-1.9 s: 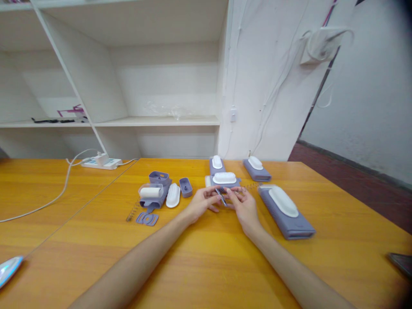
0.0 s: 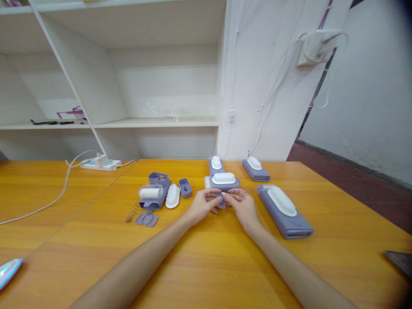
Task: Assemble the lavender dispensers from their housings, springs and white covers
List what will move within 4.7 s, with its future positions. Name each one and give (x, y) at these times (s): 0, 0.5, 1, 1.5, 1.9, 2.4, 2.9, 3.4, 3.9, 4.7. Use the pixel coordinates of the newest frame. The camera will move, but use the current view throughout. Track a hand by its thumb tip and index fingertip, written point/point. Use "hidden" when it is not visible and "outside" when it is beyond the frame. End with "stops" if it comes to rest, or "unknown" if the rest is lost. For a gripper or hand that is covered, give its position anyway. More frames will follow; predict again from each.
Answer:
metal coil spring: (241, 191) (242, 190) (239, 195) (236, 198) (235, 201) stops
right hand: (225, 194)/(230, 192) (225, 194)/(230, 193) (220, 198)/(227, 194) (220, 201)/(223, 190) (221, 201)/(223, 189) (223, 200)/(224, 190) (223, 200)/(224, 193) (222, 200)/(223, 196) stops

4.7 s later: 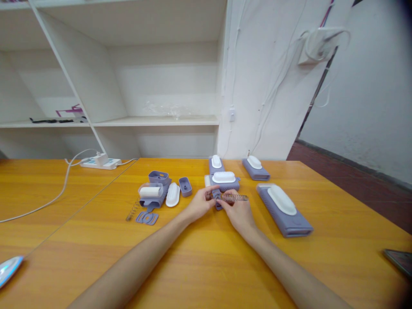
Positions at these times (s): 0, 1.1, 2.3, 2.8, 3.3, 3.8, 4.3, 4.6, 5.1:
metal coil spring: (233, 197) (225, 196) (226, 196) (225, 198) (222, 197) (225, 194) (228, 197) (224, 206) (219, 218)

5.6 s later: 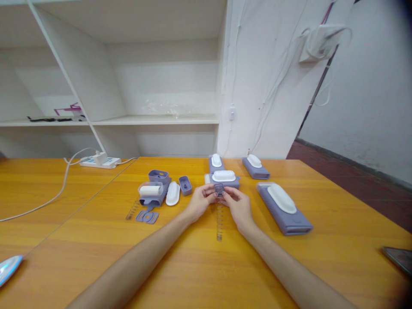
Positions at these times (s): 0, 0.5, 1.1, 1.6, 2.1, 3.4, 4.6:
metal coil spring: (220, 218) (226, 221) (225, 221) (224, 219) (218, 205) (220, 181) (224, 174)
left hand: (221, 195)/(222, 188) (221, 195)/(223, 189) (222, 196)/(224, 189) (221, 192)/(224, 188) (216, 186)/(216, 186) (222, 193)/(220, 189) (222, 195)/(218, 186)

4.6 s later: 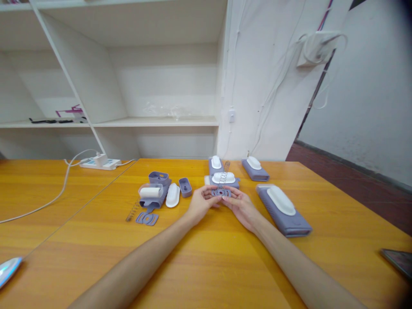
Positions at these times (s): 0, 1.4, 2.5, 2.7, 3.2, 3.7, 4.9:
metal coil spring: (224, 176) (216, 173) (237, 196) (237, 196) (237, 197) stops
left hand: (222, 197)/(218, 188) (217, 191)/(217, 185) (216, 190)/(220, 189) (216, 190)/(219, 187) (216, 192)/(218, 186) (217, 196)/(219, 184) (220, 203)/(220, 186)

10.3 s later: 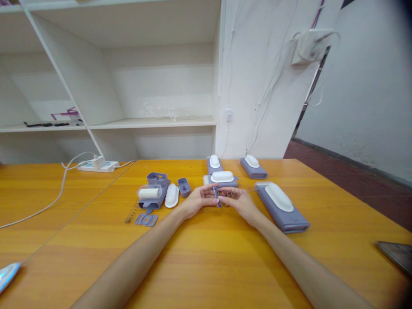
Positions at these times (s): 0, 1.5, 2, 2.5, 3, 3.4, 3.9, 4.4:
lavender plastic plate: (217, 197) (219, 192) (220, 192) (220, 191) (220, 192) (217, 194) (216, 204) (248, 174)
metal coil spring: (240, 191) (226, 174) (220, 175) (216, 180) (206, 186) (226, 182) stops
left hand: (219, 202)/(220, 185) (213, 190)/(213, 188) (214, 188)/(215, 190) (214, 188)/(216, 190) (214, 189)/(216, 187) (215, 191)/(216, 187) (212, 193)/(215, 195) (209, 190)/(210, 186)
right hand: (221, 197)/(219, 191) (220, 195)/(220, 187) (222, 192)/(225, 182) (223, 192)/(225, 183) (222, 193)/(224, 182) (219, 197)/(225, 180) (234, 192)/(225, 180) (236, 186)/(235, 183)

